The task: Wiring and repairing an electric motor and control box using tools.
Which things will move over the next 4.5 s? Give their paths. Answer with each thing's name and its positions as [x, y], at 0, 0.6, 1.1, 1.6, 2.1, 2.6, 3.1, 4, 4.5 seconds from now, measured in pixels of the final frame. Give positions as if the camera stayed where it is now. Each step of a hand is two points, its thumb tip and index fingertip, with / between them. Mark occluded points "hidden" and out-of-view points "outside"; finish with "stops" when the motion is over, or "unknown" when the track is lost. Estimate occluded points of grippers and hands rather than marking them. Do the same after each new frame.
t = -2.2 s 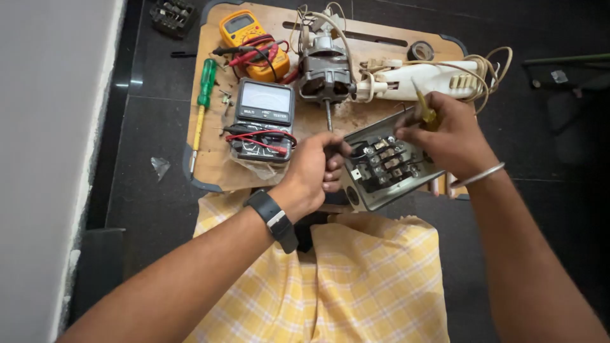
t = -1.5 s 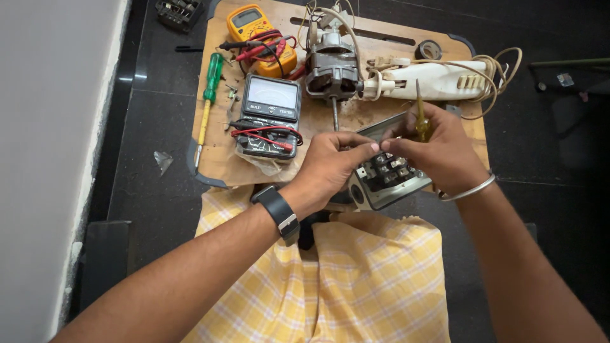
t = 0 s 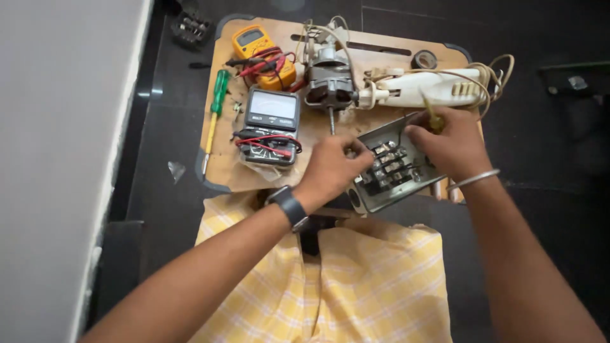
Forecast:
small yellow-handled screwdriver: [433, 115] [415, 119] [404, 124] [401, 131] [402, 131] [403, 128] [404, 127] stops
grey metal control box with terminal block: [394, 164] [393, 165] [393, 165] [388, 164] [388, 163] [389, 161] [388, 161] [383, 158] [382, 158]
left hand: [369, 156]/[362, 156] [376, 150]/[366, 144] [378, 152]/[373, 148] [380, 151]/[372, 149] [384, 151]/[375, 146] [383, 149]/[371, 144] [371, 157]/[371, 150] [376, 166]/[373, 143] [376, 168]/[370, 141]
right hand: [408, 132]/[410, 126] [401, 135]/[409, 129] [398, 141]/[401, 138] [395, 148]/[391, 144] [396, 151]/[384, 149] [400, 150]/[387, 145] [399, 152]/[382, 145] [394, 150]/[394, 163] [400, 150]/[380, 145]

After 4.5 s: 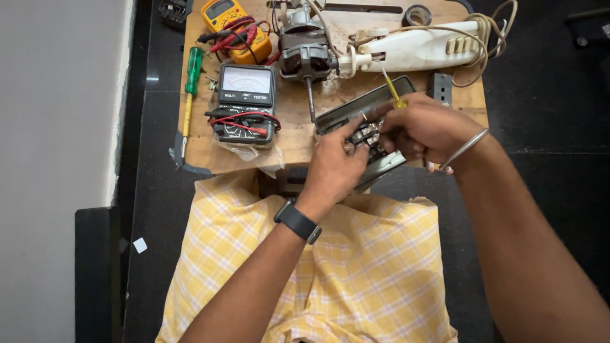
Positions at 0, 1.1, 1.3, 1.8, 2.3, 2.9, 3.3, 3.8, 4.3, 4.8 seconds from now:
left hand: [364, 146]/[358, 116] [364, 144]/[359, 116] [363, 141]/[359, 118] [368, 143]/[362, 115] [368, 144]/[361, 123] [366, 136]/[359, 121] [362, 125]/[356, 124] [359, 121]/[351, 116] [356, 117]/[348, 115] [364, 114]/[362, 114]
right hand: [386, 124]/[367, 120] [388, 122]/[371, 116] [390, 121]/[374, 115] [387, 119]/[376, 114] [385, 121]/[374, 118] [387, 122]/[380, 134] [387, 119]/[370, 121] [383, 119]/[375, 127] [385, 113]/[373, 110] [370, 114]/[374, 115]

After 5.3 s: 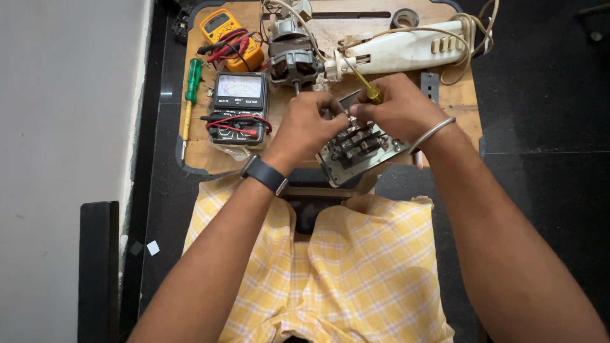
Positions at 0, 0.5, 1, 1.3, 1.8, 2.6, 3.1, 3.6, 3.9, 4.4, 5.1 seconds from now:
small yellow-handled screwdriver: [366, 85] [361, 97] [358, 100] [361, 95] [360, 98] [362, 96] [361, 99] [362, 97] [357, 104] [360, 99] [362, 97]
left hand: [347, 116]/[338, 116] [342, 128]/[334, 117] [341, 124]/[335, 121] [342, 131]/[338, 130] [341, 135]/[342, 124] [342, 135]/[337, 124] [343, 134]/[340, 125] [342, 134]/[339, 125] [343, 133]/[338, 126] [342, 128]/[335, 127] [342, 123]/[333, 123]
right hand: [350, 110]/[353, 112] [362, 119]/[366, 109] [368, 119]/[368, 110] [364, 119]/[362, 118] [363, 120]/[356, 125] [361, 120]/[352, 119] [363, 121]/[354, 119] [361, 119]/[353, 120] [365, 124]/[363, 120] [363, 125]/[363, 135] [363, 120]/[354, 124]

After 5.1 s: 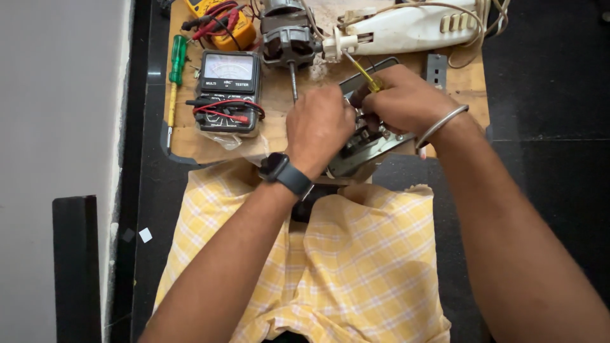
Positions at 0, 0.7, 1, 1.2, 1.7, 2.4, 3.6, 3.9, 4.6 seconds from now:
small yellow-handled screwdriver: [368, 78] [368, 77] [370, 76] [371, 76] [372, 76] [372, 76] [377, 69] [397, 37] [352, 95]
left hand: [345, 107]/[335, 107] [333, 94]/[325, 97] [343, 113]/[341, 105] [341, 118]/[342, 107] [344, 121]/[346, 104] [345, 117]/[345, 103] [334, 92]/[336, 100] [281, 69]/[331, 83] [274, 67]/[351, 77]
right hand: [368, 104]/[358, 108] [369, 102]/[355, 103] [370, 102]/[356, 104] [373, 103]/[358, 102] [372, 103]/[358, 101] [373, 102]/[357, 99] [375, 94]/[362, 93] [371, 61]/[364, 58] [339, 106]/[335, 89]

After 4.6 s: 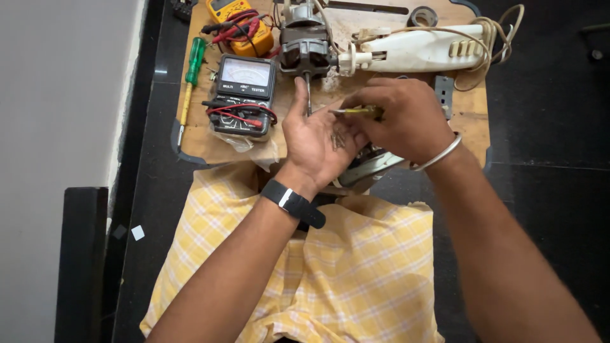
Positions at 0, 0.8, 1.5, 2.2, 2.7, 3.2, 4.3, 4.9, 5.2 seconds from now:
small yellow-handled screwdriver: [363, 111] [360, 113] [411, 71] [396, 72] [383, 82] [379, 86] [372, 91] stops
grey metal control box with terminal block: [376, 149] [376, 149] [376, 149] [376, 149] [368, 137] stops
left hand: [291, 79]/[364, 95] [295, 80]/[373, 100] [365, 109]/[365, 91] [360, 104]/[359, 93] [359, 115]/[358, 105] [351, 112]/[351, 103] [358, 113]/[351, 109] [351, 110]/[345, 107] [351, 111]/[345, 108]
right hand: [350, 121]/[348, 105] [350, 121]/[361, 108] [380, 86]/[384, 99] [364, 91]/[371, 108] [362, 105]/[374, 107] [372, 105]/[378, 99] [374, 115]/[368, 113] stops

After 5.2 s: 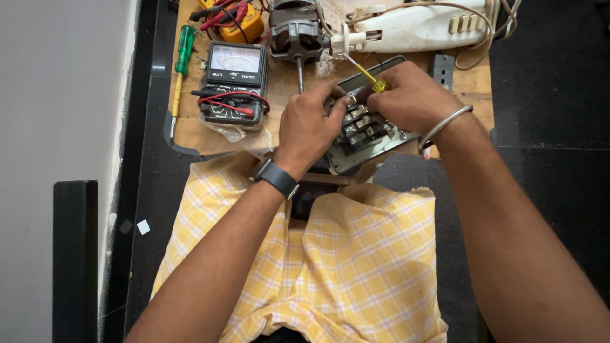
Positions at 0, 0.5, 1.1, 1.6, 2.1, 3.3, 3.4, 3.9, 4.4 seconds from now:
left hand: [347, 98]/[342, 96] [349, 95]/[341, 98] [351, 98]/[342, 99] [350, 98]/[344, 98] [350, 99]/[344, 99] [352, 125]/[352, 100] [353, 117]/[353, 104] [349, 97]/[346, 92] [351, 96]/[342, 81]
right hand: [371, 101]/[366, 100] [374, 101]/[372, 103] [371, 102]/[368, 102] [379, 104]/[369, 95] [377, 106]/[366, 97] [380, 110]/[367, 95] [381, 110]/[370, 97] [380, 110]/[369, 96] [380, 103]/[373, 99]

